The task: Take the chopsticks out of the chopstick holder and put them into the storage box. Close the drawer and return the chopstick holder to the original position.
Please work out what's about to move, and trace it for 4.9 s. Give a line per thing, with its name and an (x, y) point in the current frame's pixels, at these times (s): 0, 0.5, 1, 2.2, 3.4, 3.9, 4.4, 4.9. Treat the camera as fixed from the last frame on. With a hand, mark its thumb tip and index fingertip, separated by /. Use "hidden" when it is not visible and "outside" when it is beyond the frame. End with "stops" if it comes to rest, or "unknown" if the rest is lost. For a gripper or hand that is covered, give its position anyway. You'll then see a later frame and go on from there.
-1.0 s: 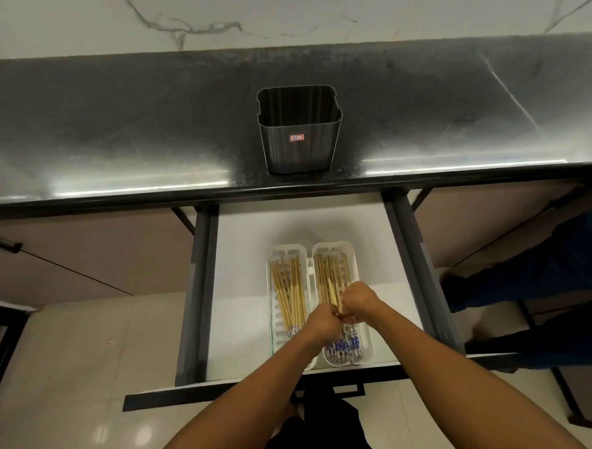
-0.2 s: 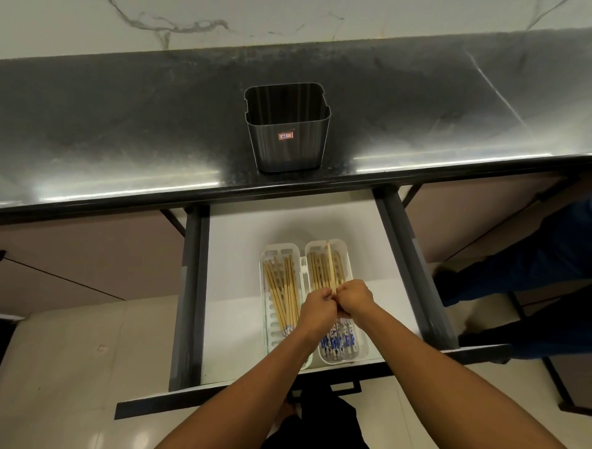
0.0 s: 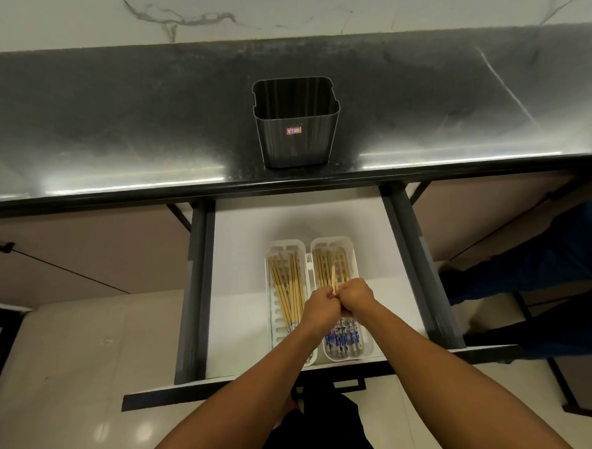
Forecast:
small bunch of wooden chopsticks: (334, 287) (327, 303) hidden hidden hidden hidden hidden hidden
kitchen drawer with white interior: (308, 292) (308, 292) (307, 295) (306, 233) (303, 203) (299, 195) hidden hidden
black chopstick holder: (296, 123) (296, 123) (296, 123) (296, 123) (296, 123) (296, 123) (286, 16) (282, 6)
left hand: (332, 307)/(342, 308) (317, 308)/(324, 308) (321, 370)/(313, 366) (303, 254)/(298, 251) (279, 225)/(280, 200) (253, 137)/(241, 127) outside/(254, 7) outside
right hand: (341, 298)/(336, 297) (331, 305)/(331, 311) (325, 383)/(315, 364) (309, 254)/(316, 246) (326, 225)/(320, 189) (345, 116)/(338, 114) outside/(321, 8) outside

